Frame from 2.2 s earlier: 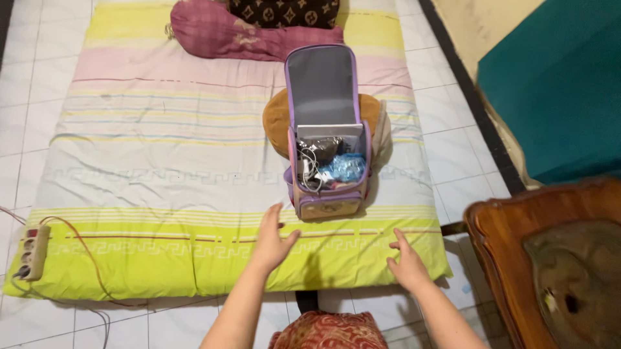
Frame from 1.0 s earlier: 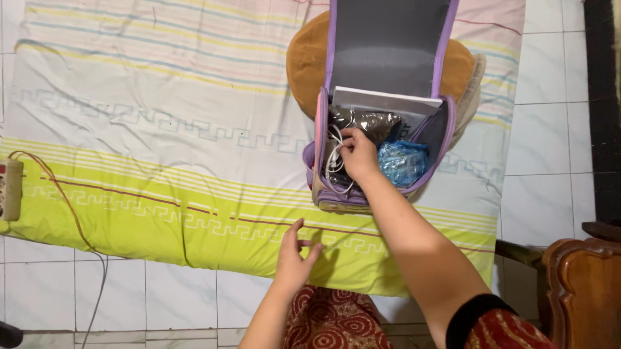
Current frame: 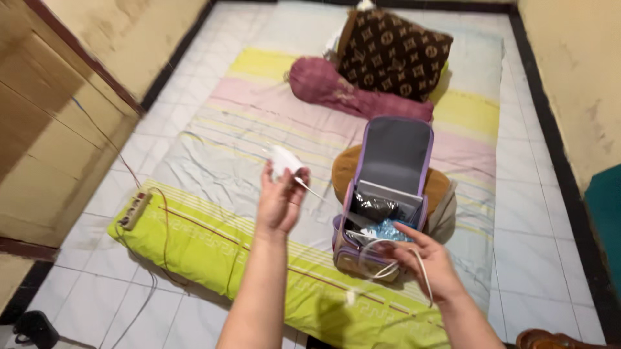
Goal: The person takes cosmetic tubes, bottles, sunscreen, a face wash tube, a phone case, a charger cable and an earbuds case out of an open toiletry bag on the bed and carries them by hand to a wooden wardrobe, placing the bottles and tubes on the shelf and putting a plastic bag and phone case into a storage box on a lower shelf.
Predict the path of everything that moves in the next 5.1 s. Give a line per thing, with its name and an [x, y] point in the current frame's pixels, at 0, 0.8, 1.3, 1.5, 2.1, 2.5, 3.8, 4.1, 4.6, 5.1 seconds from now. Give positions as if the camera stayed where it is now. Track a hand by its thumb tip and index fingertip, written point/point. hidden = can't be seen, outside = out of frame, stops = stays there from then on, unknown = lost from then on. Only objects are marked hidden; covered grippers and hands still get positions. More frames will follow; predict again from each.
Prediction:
white charger with cable: [287, 165] [249, 257] [254, 287] [216, 262] [191, 233] [227, 242] outside outside [219, 281] [181, 279]
left hand: [286, 173]/[274, 160] [263, 222]/[270, 213] [259, 238]/[286, 230] [225, 217]/[245, 210] [195, 205]/[221, 195] [238, 212]/[252, 198] [418, 318]/[422, 298] [390, 336]/[399, 337] [254, 232]/[261, 236] [236, 252]/[222, 263]
right hand: [399, 252]/[398, 227] [385, 230]/[377, 215] [407, 208]/[406, 194] [468, 190]/[473, 181] [436, 221]/[437, 204] [302, 270]/[301, 224] [488, 292]/[465, 279] [495, 267]/[490, 231] [392, 195]/[389, 172] [217, 267]/[176, 251]

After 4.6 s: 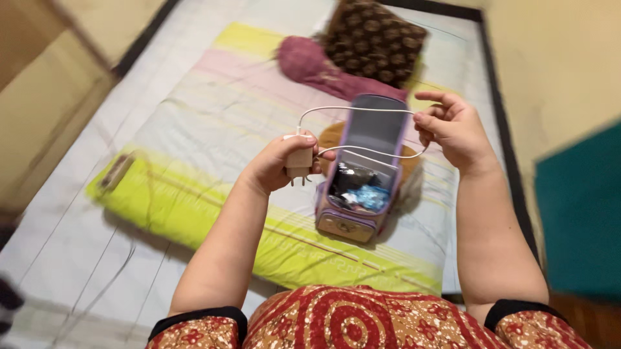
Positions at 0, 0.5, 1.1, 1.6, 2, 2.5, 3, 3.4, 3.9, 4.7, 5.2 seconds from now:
white charger with cable: [299, 157] [260, 163] [133, 185] [155, 53] [174, 48] [151, 108] [157, 118] [157, 122] [166, 139] stops
left hand: [312, 139]/[315, 145] [286, 166]/[271, 178] [148, 185]/[154, 186] [49, 224]/[45, 217] [56, 212]/[61, 218] [181, 138]/[187, 139] [171, 155]/[179, 164] [161, 149]/[169, 156] [143, 154]/[122, 146] [256, 175]/[252, 143] [334, 179]/[328, 173]
right hand: [421, 119]/[418, 102] [279, 168]/[252, 147] [159, 188]/[149, 178] [184, 61]/[192, 59] [180, 54]/[183, 42] [159, 109]/[154, 104] [164, 118]/[159, 118] [162, 122]/[158, 122] [190, 167]/[185, 144] [285, 170]/[304, 152] [359, 220]/[379, 206]

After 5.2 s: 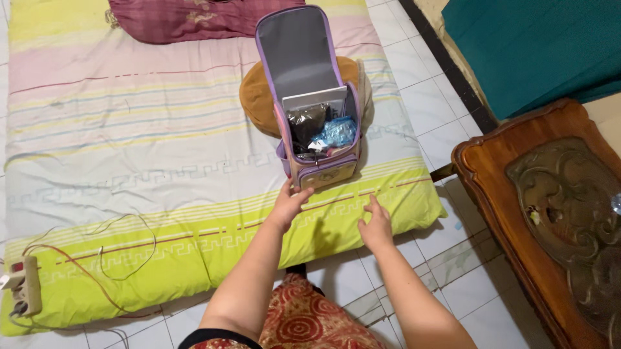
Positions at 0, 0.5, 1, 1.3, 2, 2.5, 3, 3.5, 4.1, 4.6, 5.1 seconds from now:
blue plastic bag of medicine: [337, 133] [337, 133] [337, 133] [353, 134] [345, 126] [337, 138] [327, 162] [352, 120] [469, 76] [600, 254] outside
left hand: [310, 193]/[293, 181] [310, 189]/[304, 180] [308, 209]/[302, 203] [318, 204]/[313, 199] [346, 121]/[342, 116] [329, 136]/[328, 129] [324, 154]/[325, 150] [345, 118]/[351, 120] [448, 65]/[446, 4] outside/[616, 241] outside
right hand: [359, 221]/[372, 194] [366, 190]/[369, 174] [370, 124]/[356, 101] [364, 118]/[351, 111] [356, 116]/[353, 104] [349, 132]/[345, 119] [340, 156]/[338, 139] [381, 111]/[376, 104] [510, 92]/[544, 54] outside outside

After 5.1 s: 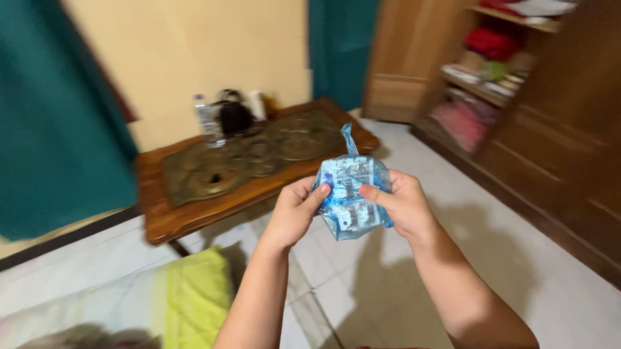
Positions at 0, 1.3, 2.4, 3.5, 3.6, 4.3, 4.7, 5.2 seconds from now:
blue plastic bag of medicine: [352, 194] outside outside outside outside hidden outside outside
left hand: [328, 185]/[338, 187] outside outside outside outside unknown
right hand: [362, 187]/[356, 178] outside outside unknown

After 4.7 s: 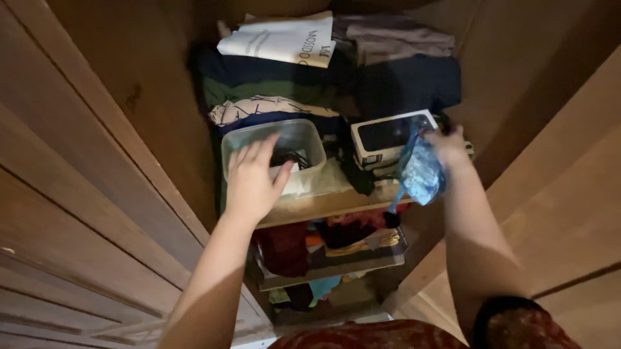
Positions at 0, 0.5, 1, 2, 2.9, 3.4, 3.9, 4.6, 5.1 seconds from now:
blue plastic bag of medicine: [421, 172] [396, 140] [310, 142] [268, 185] [221, 202] hidden hidden hidden hidden
white phone box with dark lid picture: [393, 138] [346, 155] [346, 155] [346, 155] hidden hidden hidden hidden hidden
translucent plastic storage box: [275, 157] [281, 171] [285, 180] [241, 190] [241, 190] hidden hidden hidden hidden
left hand: [290, 163]/[277, 131] [270, 194]/[249, 196] [282, 215]/[260, 214] [248, 202]/[254, 195] outside unknown
right hand: [423, 130]/[453, 121] [425, 86]/[445, 69] [356, 108]/[353, 105] [276, 189]/[268, 178] [67, 340]/[13, 321] unknown

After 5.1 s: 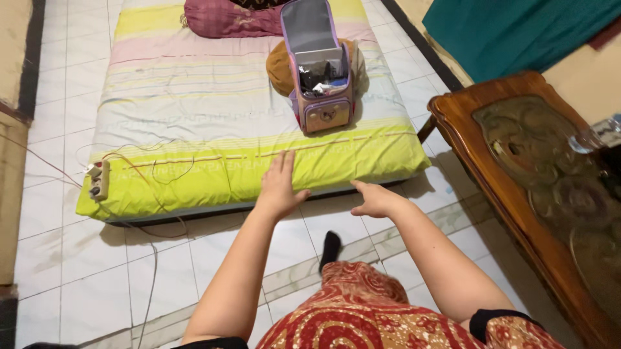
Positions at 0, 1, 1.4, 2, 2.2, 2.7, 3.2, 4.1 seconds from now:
beige phone case in clear sleeve: hidden [352, 104] [352, 104] [347, 88] [342, 67] [311, 90] [311, 99] [322, 79]
pink phone case in clear sleeve: hidden [341, 98] [341, 98] [341, 98] [341, 98] [341, 98] [342, 94] [337, 49]
left hand: [307, 194]/[290, 151] [307, 103]/[292, 82] [309, 103]/[297, 88] [314, 86]/[305, 80] [329, 55]/[315, 43] [312, 65]/[309, 67] [310, 73]/[307, 75] [329, 52]/[329, 52]
right hand: [354, 214]/[355, 181] [361, 110]/[362, 90] [352, 74]/[349, 61] [349, 60]/[347, 58] [345, 33]/[342, 32] [342, 71]/[337, 58] [344, 86]/[339, 78] [331, 19]/outside

